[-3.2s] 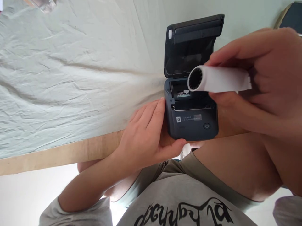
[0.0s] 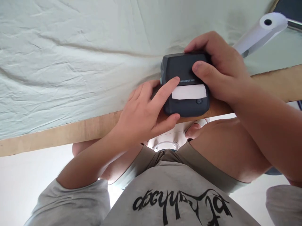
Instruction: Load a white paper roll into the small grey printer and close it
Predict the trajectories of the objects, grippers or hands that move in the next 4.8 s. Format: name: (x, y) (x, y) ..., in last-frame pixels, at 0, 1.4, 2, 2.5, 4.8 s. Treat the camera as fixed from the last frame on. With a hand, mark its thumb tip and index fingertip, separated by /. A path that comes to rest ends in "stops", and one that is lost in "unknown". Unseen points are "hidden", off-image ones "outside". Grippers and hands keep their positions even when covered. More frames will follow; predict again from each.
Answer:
white paper roll with wide black core: (189, 92) (189, 92) (189, 92) (189, 92) outside
left hand: (180, 117)/(177, 80) (177, 118)/(177, 79) (171, 118)/(176, 79) (175, 119)/(170, 72) (181, 115)/(162, 76)
right hand: (190, 62)/(183, 55) (192, 66)/(183, 56) (190, 64)/(183, 57) (192, 61)/(184, 57) outside

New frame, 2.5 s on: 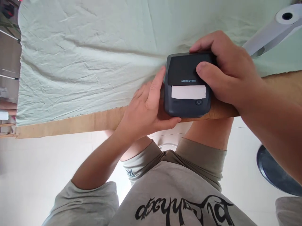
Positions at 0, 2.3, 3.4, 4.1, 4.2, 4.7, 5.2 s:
white paper roll with wide black core: (189, 92) outside (227, 55) stops
white paper roll with narrow core: (271, 33) (271, 33) (271, 33) (283, 25) (293, 16) (199, 60) (184, 78)
left hand: (176, 118)/(172, 71) (181, 114)/(166, 75) (180, 113)/(167, 76) (180, 113)/(167, 76) (180, 113)/(168, 76) (179, 113)/(166, 75) (182, 115)/(174, 73)
right hand: (194, 60)/(189, 56) outside unknown

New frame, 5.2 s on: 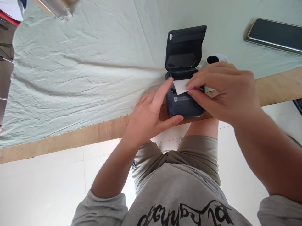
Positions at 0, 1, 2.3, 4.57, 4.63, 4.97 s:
white paper roll with narrow core: (183, 86) (188, 97) (187, 97) (269, 42) (270, 41) (240, 55)
left hand: (184, 116)/(173, 83) (183, 116)/(178, 94) (185, 120)/(166, 85) stops
right hand: (189, 90)/(187, 90) (204, 83)/(201, 81) (193, 81)/(215, 94) (259, 35)/(265, 42) (247, 50)/(257, 48) (226, 71)/(241, 49)

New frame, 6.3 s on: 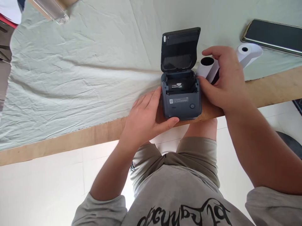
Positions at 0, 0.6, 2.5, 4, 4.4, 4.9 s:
white paper roll with wide black core: (206, 68) (213, 61) (185, 100) stops
left hand: (177, 117)/(161, 87) (178, 117)/(163, 88) (176, 117)/(177, 105) (177, 117)/(171, 88) (180, 123)/(163, 87) (181, 125)/(163, 86)
right hand: (197, 82)/(199, 56) (213, 66)/(215, 57) (214, 64)/(209, 38) (184, 85)/(178, 73) (201, 69)/(185, 69) (197, 66)/(190, 70)

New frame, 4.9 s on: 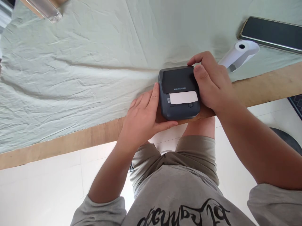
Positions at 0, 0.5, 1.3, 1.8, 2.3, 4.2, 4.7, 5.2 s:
white paper roll with wide black core: (184, 97) (184, 97) (184, 97) (184, 97) (184, 97) hidden (218, 65) (218, 64)
left hand: (180, 124)/(160, 85) (175, 122)/(163, 86) (177, 119)/(162, 85) (174, 117)/(163, 87) (173, 118)/(162, 85) (147, 99)/(141, 97) (153, 92)/(147, 103) (154, 94)/(148, 114)
right hand: (195, 63)/(187, 68) (192, 69)/(181, 65) (186, 85)/(184, 66) (184, 87)/(183, 64) (195, 46)/(191, 26) unknown

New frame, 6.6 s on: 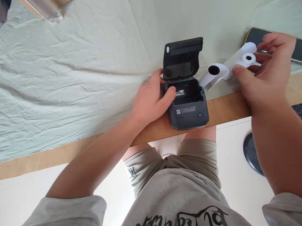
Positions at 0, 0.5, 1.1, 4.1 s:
white paper roll with narrow core: (240, 62) (237, 65) (239, 69) (188, 110)
left hand: (171, 87)/(167, 74) (172, 87)/(169, 74) (173, 86)/(170, 75) (172, 80)/(172, 73)
right hand: (230, 70)/(260, 41) (227, 78)/(232, 63) (220, 73)/(229, 66) (195, 117)/(193, 116)

